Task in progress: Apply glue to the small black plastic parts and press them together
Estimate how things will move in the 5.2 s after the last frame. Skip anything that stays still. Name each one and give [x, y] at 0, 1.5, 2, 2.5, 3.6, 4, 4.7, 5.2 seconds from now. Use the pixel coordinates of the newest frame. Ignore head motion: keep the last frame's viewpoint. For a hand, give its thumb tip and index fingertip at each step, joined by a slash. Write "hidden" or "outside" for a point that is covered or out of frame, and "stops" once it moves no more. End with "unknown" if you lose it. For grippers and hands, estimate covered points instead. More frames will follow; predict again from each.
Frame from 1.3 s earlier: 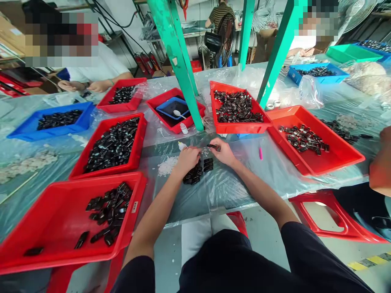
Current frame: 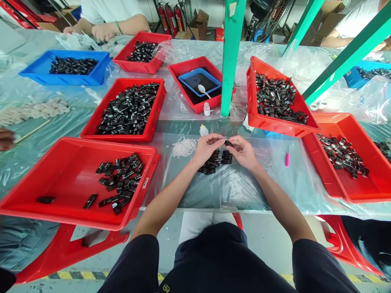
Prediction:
bunch of small black plastic parts: [229, 143] [231, 147] [237, 140] [235, 151] [234, 143] stops
left hand: [226, 140]/[224, 140] [226, 146]/[223, 145] [222, 142]/[220, 140] [217, 145]/[218, 147] [225, 140]/[223, 141] stops
right hand: [225, 146]/[227, 143] [227, 148]/[226, 147] [232, 143]/[236, 139] [230, 154]/[230, 152] [229, 145]/[231, 144] stops

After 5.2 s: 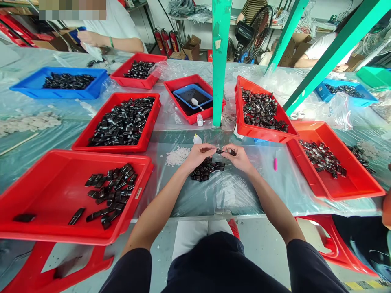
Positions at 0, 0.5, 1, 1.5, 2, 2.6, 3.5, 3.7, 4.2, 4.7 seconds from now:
bunch of small black plastic parts: [225, 151] [225, 149] [227, 157] [227, 162] [227, 163] [226, 152] [225, 152] [224, 153] [231, 158] [224, 168]
right hand: [220, 153]/[223, 153] [220, 148]/[223, 150] [222, 145]/[224, 154] [220, 168]/[223, 166] [221, 168]/[224, 167] [220, 154]/[221, 154] [218, 153]/[221, 153] [223, 143]/[222, 153] [222, 150]/[227, 158] [217, 174]/[221, 172]

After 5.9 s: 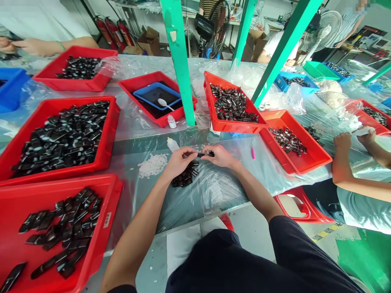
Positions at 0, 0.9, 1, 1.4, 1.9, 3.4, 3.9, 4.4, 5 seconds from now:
left hand: [198, 153]/[198, 154] [193, 148]/[194, 147] [197, 150]/[197, 147] [187, 145]/[188, 144] [195, 154]/[198, 152] [193, 149]/[194, 150] [196, 149]/[195, 151] stops
right hand: [201, 158]/[203, 156] [199, 144]/[202, 154] [200, 141]/[200, 155] [194, 154]/[200, 157] [201, 161]/[199, 161] [203, 153]/[200, 152] stops

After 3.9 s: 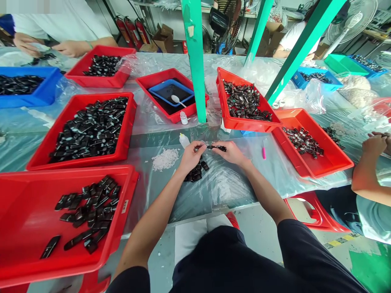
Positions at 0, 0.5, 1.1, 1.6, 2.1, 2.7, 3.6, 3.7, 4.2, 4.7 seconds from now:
left hand: [206, 146]/[206, 148] [207, 145]/[205, 147] [208, 146]/[206, 148] [207, 145]/[206, 143] [209, 148]/[209, 146] [207, 164]/[208, 163] [204, 151]/[206, 150] [202, 151]/[204, 150] [204, 145]/[205, 145] [207, 147]/[207, 147]

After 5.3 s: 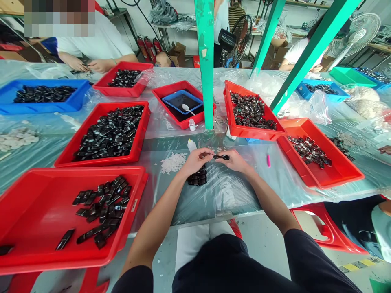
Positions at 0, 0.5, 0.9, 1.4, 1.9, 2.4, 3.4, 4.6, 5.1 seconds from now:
left hand: [214, 156]/[214, 156] [214, 153]/[215, 151] [212, 151]/[211, 148] [203, 153]/[204, 153] [210, 158]/[210, 158] [211, 152]/[212, 149] [205, 158]/[207, 159] [211, 151]/[209, 150] [210, 151]/[211, 151]
right hand: [215, 160]/[218, 163] [214, 156]/[217, 160] [218, 144]/[216, 155] [220, 146]/[223, 152] [214, 156]/[215, 158] [215, 154]/[216, 156] [218, 153]/[217, 153] [215, 155]/[215, 155] [214, 156]/[214, 156]

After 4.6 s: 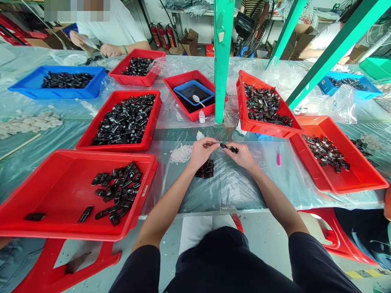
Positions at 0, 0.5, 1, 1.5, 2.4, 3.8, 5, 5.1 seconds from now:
bunch of small black plastic parts: [230, 148] [230, 149] [230, 150] [229, 152] [227, 158] [228, 152] [232, 146] [232, 146]
left hand: [220, 144]/[218, 144] [219, 144]/[220, 145] [220, 146]/[221, 147] [221, 149]/[220, 148] [224, 146]/[224, 146] [221, 150]/[222, 148] [213, 149]/[217, 150] [213, 150]/[217, 151]

